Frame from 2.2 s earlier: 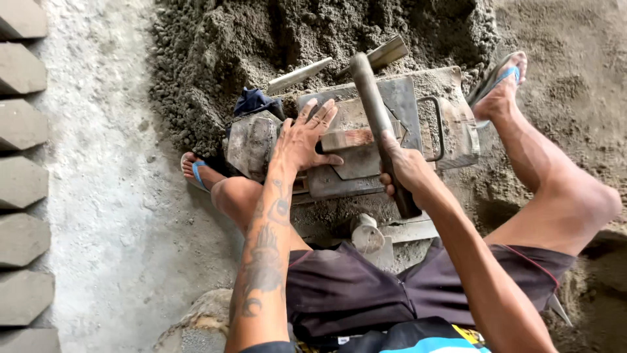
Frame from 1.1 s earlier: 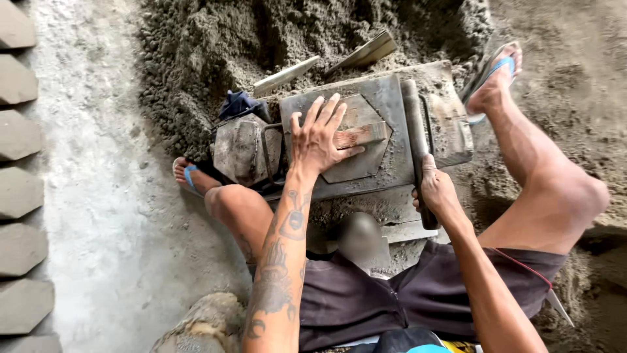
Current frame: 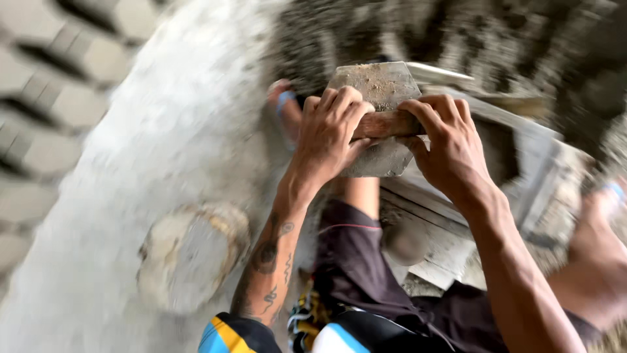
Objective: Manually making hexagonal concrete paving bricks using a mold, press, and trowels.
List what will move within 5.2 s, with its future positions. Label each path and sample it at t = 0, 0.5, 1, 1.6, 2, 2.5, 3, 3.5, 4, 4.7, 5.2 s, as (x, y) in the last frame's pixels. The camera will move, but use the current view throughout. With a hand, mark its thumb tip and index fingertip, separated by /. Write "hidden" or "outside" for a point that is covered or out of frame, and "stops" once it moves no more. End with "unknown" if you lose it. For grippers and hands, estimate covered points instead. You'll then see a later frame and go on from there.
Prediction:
hexagonal press lid with reddish wooden handle: (377, 123) (187, 263) (164, 263) hidden hidden hidden hidden hidden hidden hidden hidden
flat rectangular metal scraper: outside outside outside outside outside outside outside outside outside (592, 139) (538, 119)
left hand: (368, 143)/(367, 115) (193, 267)/(177, 268) (179, 272)/(147, 261) outside outside outside/(527, 348) outside/(518, 348) outside/(514, 349) outside (403, 113)/(406, 113) (429, 104)/(434, 108)
right hand: (409, 143)/(404, 104) (213, 250)/(192, 244) (204, 244)/(193, 224) outside/(613, 284) outside outside outside outside/(420, 352) outside (586, 140)/(591, 150) (558, 125)/(545, 124)

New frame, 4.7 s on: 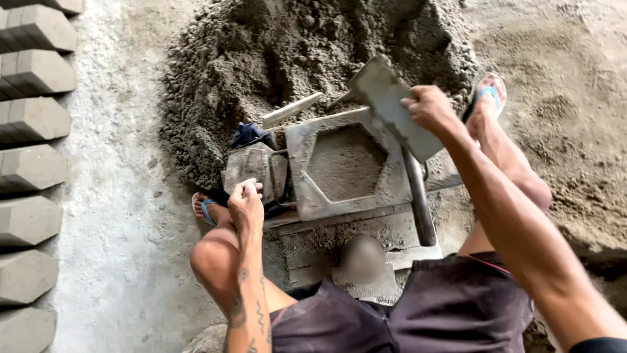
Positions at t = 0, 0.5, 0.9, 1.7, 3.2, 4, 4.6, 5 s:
flat rectangular metal scraper: (397, 106) (349, 117) (303, 163) (381, 172) (321, 157) (436, 148) (528, 328) (458, 327)
left hand: (253, 183)/(259, 178) (260, 168)/(271, 163) (247, 163)/(259, 162) (298, 153)/(291, 139) (219, 164)/(243, 148) (324, 179)/(331, 160) (610, 260)/(601, 255) (537, 306)/(513, 287)
right hand: (394, 109)/(405, 112) (367, 112)/(362, 115) (315, 172)/(320, 178) (389, 172)/(397, 182) (348, 163)/(341, 166) (445, 147)/(454, 165) (521, 329)/(511, 321) (451, 320)/(443, 323)

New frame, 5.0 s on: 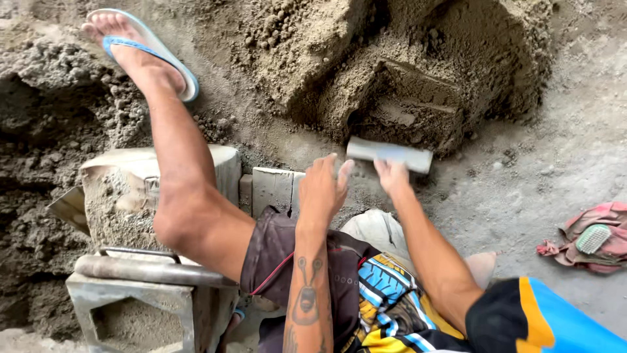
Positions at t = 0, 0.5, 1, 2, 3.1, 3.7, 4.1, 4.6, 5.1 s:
flat rectangular metal scraper: (390, 155) (407, 130) (385, 58) (84, 322) (71, 317) (75, 308) (74, 307) outside (116, 312)
left hand: (354, 167)/(336, 162) (353, 166)/(336, 162) (181, 249)/(172, 205) outside (134, 325)/(127, 328) (102, 343)/(94, 338) outside outside outside
right hand: (380, 160)/(383, 162) (403, 141)/(404, 138) (380, 83)/(386, 74) outside (78, 339)/(81, 329) (87, 327)/(91, 317) (89, 325)/(93, 315) outside (106, 342)/(124, 318)

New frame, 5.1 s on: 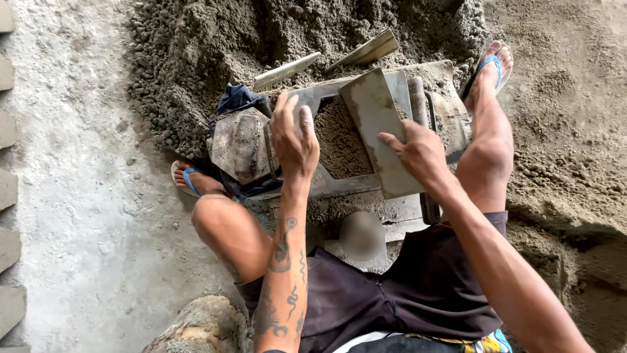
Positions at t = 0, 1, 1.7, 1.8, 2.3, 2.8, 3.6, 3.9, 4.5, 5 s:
flat rectangular metal scraper: (383, 132) (348, 129) (388, 159) (444, 148) outside (569, 287) (556, 287) stops
left hand: (304, 110)/(299, 96) (328, 124)/(312, 96) (388, 114)/(359, 80) (470, 127)/(431, 80) outside/(612, 204) (589, 256)/(550, 229) (626, 256)/outside (369, 150)/(359, 125) (307, 114)/(288, 87) (250, 122)/(248, 101)
right hand: (380, 135)/(401, 146) (366, 126)/(376, 141) (389, 144)/(381, 156) (442, 155)/(443, 166) outside/(615, 306) (566, 290)/(565, 293) (569, 238)/(568, 235) (551, 182)/(549, 176) (436, 147)/(435, 143) (317, 144)/(313, 138)

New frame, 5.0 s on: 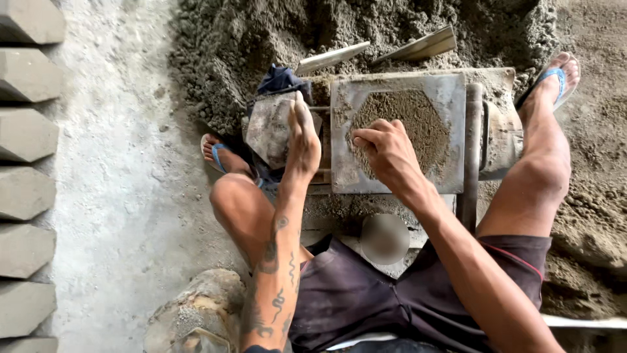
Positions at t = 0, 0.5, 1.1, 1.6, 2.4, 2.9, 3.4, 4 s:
left hand: (300, 109)/(299, 85) (315, 102)/(307, 81) (331, 101)/(316, 81) (325, 95)/(310, 74) (339, 97)/(321, 78) (342, 97)/(324, 79) (343, 98)/(325, 81) (325, 90)/(308, 74)
right hand: (361, 139)/(357, 133) (332, 179)/(344, 138) (327, 169)/(345, 130) (332, 142)/(339, 105) (337, 167)/(365, 131) (334, 171)/(354, 134) (328, 174)/(342, 138) (336, 133)/(349, 94)

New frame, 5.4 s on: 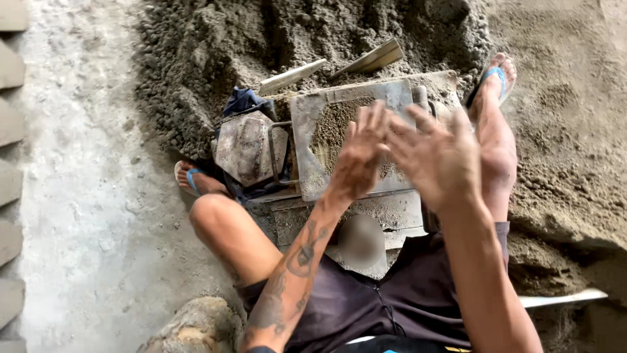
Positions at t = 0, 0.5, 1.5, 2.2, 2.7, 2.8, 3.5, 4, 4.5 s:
metal pipe: (427, 157) (427, 157) (427, 157) (427, 157) (427, 157) (427, 157) (427, 157) (432, 158) (372, 173)
hexagonal press lid with gray handle: (250, 148) (250, 148) (214, 126) (360, 139) stops
left hand: (395, 155)/(396, 120) (293, 133)/(284, 144) (231, 137)/(200, 123) (360, 155)/(353, 124) (360, 157)/(353, 128) (360, 157)/(353, 128) (358, 155)/(352, 126) (313, 143)/(262, 143) (312, 140)/(263, 141)
right hand: (453, 113)/(399, 106) (357, 117)/(343, 113) (238, 126)/(217, 106) (375, 154)/(373, 123) (374, 156)/(375, 128) (373, 156)/(375, 128) (372, 156)/(371, 126) (430, 163)/(425, 187) (373, 176)/(372, 210)

